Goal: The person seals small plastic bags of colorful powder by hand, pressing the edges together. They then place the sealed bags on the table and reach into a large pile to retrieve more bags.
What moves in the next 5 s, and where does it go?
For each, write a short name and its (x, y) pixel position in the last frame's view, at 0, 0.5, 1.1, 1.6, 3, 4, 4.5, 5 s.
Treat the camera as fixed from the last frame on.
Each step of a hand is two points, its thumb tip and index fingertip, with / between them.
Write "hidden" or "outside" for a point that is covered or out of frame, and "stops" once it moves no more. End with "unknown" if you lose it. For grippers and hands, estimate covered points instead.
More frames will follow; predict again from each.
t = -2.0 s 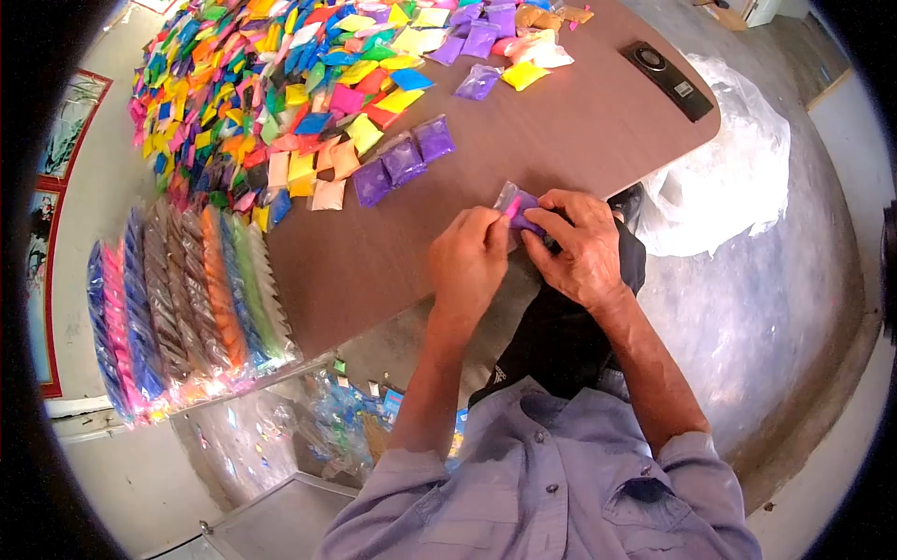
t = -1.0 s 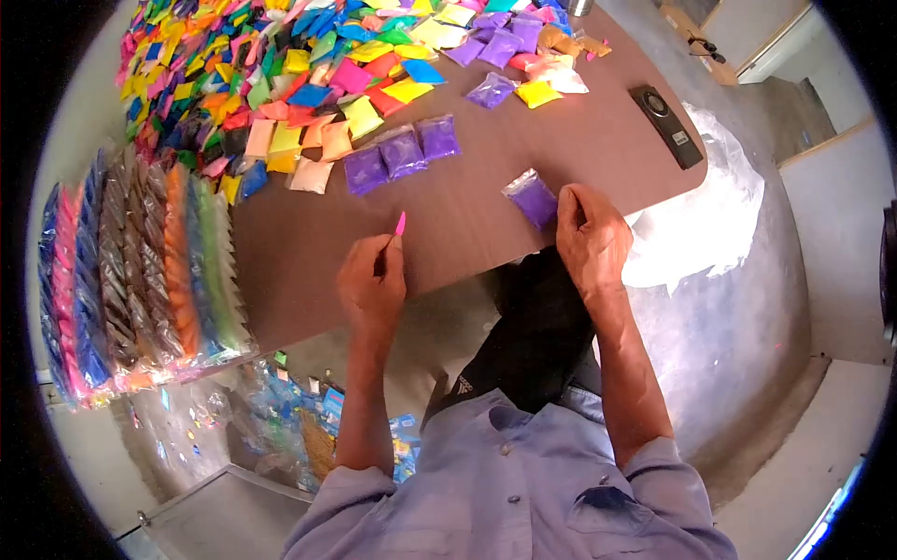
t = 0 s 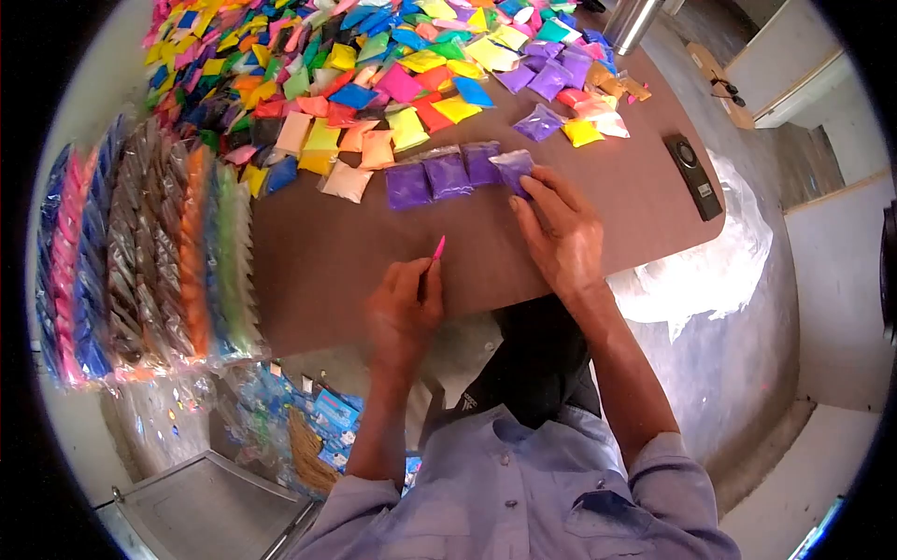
pink plastic sculpting tool: (437, 252) (438, 254) (439, 252) (435, 255) (432, 251) (403, 267) (395, 276) (395, 276)
small purple powder bag: (516, 172) (485, 158) stops
small purple powder bag: (538, 122) (538, 122) (535, 121) (546, 219) (555, 241) (550, 263) (515, 301) (507, 330)
left hand: (432, 266)/(429, 262) (434, 268)/(428, 264) (436, 266)/(430, 262) (439, 268)/(432, 264) (435, 265)/(432, 263) (428, 271)/(416, 266) (532, 317)/(526, 313) (531, 337)/(530, 332)
right hand: (521, 202)/(531, 183) (486, 181)/(494, 162) (530, 139)/(532, 117) (558, 247)/(553, 220) (542, 292)/(557, 246) (566, 299)/(580, 271) (559, 337)/(575, 313) (544, 346)/(540, 336)

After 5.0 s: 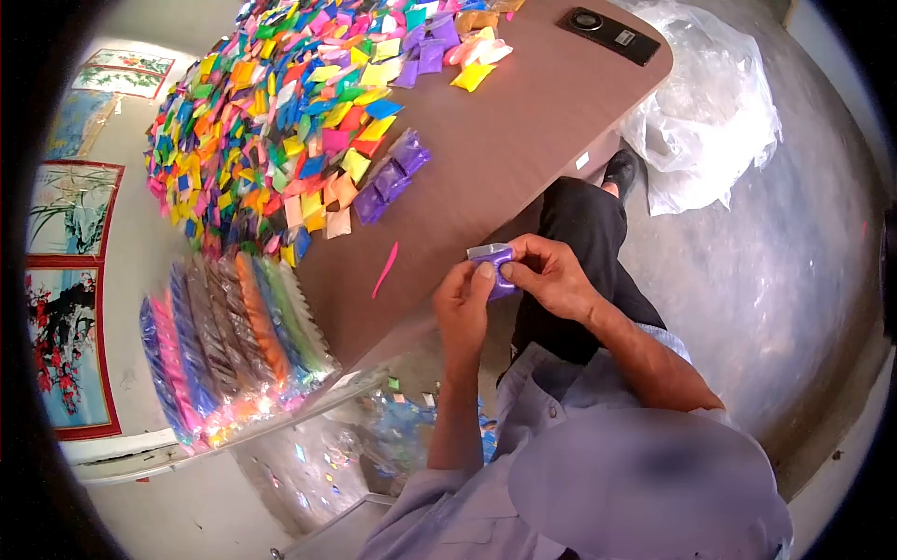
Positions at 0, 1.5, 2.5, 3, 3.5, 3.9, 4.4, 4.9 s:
small purple powder bag: (493, 270) (500, 249) (498, 263) (500, 271) (506, 278) (508, 281) (506, 280) (498, 267)
left hand: (486, 266)/(491, 263) (502, 266)/(506, 284) (493, 267)/(501, 274) stops

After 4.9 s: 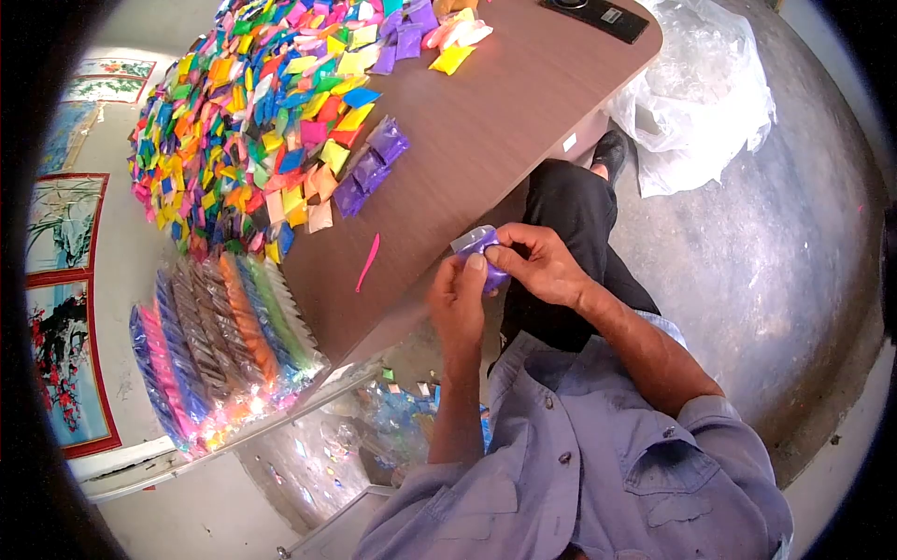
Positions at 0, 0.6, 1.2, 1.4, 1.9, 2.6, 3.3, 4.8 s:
small purple powder bag: (482, 256) (481, 246) (480, 241) (476, 248) (483, 261) (479, 185) (444, 135) (452, 156)
left hand: (475, 257)/(483, 259) (482, 260)/(486, 261) (478, 259)/(482, 257) (472, 261)/(477, 256) (473, 259)/(476, 257) (470, 178)/(473, 173) (444, 136)/(450, 136) (436, 148)/(444, 145)
right hand: (490, 255)/(486, 256) (492, 248)/(487, 249) (493, 246)/(486, 247) (488, 252)/(481, 253) (489, 256)/(485, 257) (483, 169)/(479, 169) (446, 123)/(445, 125) (448, 138)/(447, 141)

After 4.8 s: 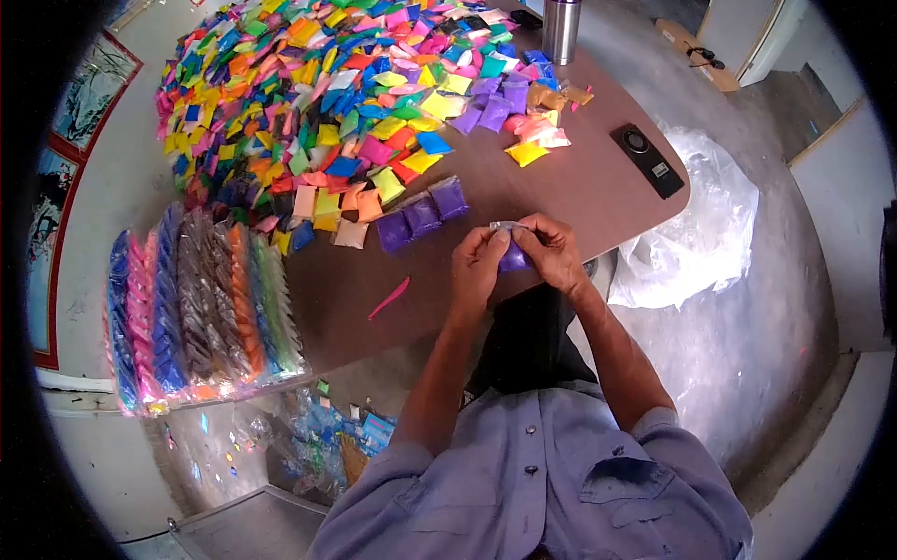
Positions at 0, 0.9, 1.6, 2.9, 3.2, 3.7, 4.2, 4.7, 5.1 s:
small purple powder bag: (512, 246) (511, 241) (519, 233) (512, 242) (518, 234) stops
left hand: (502, 234)/(507, 233) (511, 242)/(512, 237) (519, 241)/(518, 242) (507, 240)/(509, 235) (516, 239)/(516, 237) (516, 239)/(515, 235) (513, 238)/(514, 236) stops
right hand: (516, 232)/(512, 232) (519, 230)/(514, 228) (525, 223)/(521, 223) (518, 231)/(516, 229) (526, 226)/(520, 225) stops

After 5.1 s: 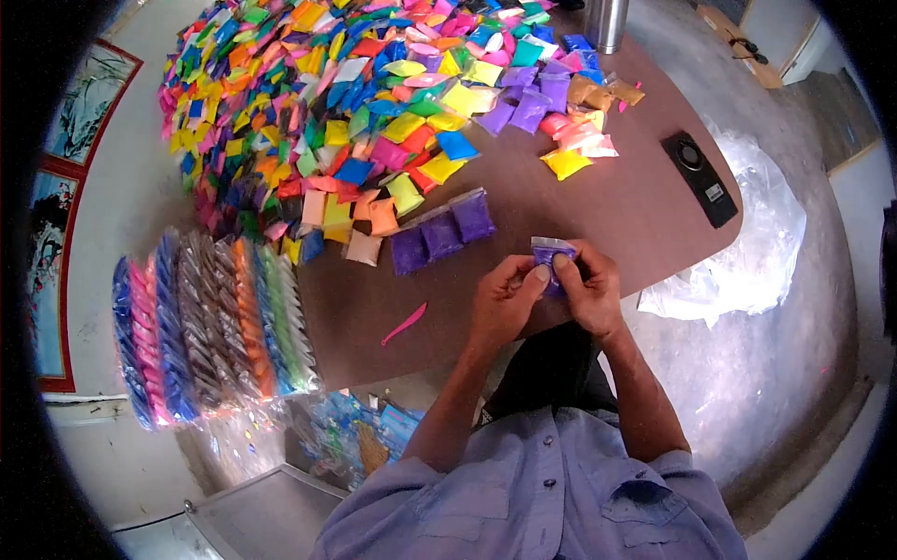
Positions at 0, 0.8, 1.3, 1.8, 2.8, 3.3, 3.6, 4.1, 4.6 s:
small purple powder bag: (552, 263) (544, 268) (546, 276) (535, 292) (540, 277) (539, 269) (532, 272) (536, 283) (537, 294)
left hand: (540, 272)/(544, 265) (543, 278)/(544, 268) (540, 305)/(527, 283) (529, 289)/(531, 276) (534, 299)/(533, 285) (531, 295)/(528, 282) stops
right hand: (557, 260)/(553, 254) (550, 264)/(548, 257) (534, 293)/(544, 266) (542, 282)/(536, 270) (548, 274)/(544, 264) (548, 275)/(545, 258) (541, 279)/(538, 259) (542, 283)/(536, 272) (542, 283)/(540, 277)

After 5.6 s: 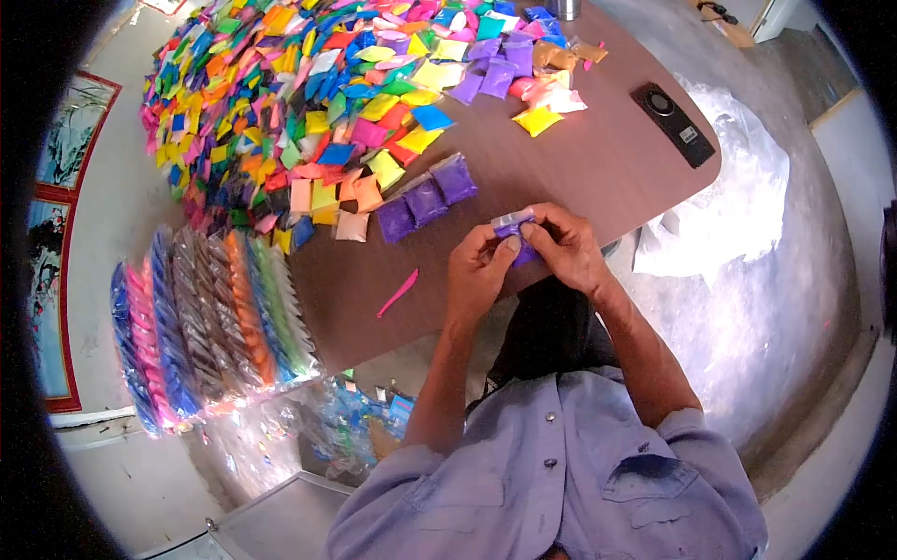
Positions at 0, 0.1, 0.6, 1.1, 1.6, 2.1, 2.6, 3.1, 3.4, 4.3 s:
small purple powder bag: (517, 237) (519, 234) (517, 223) (514, 218) (514, 218) (518, 235) (520, 241) (519, 239) (515, 240) (512, 227)

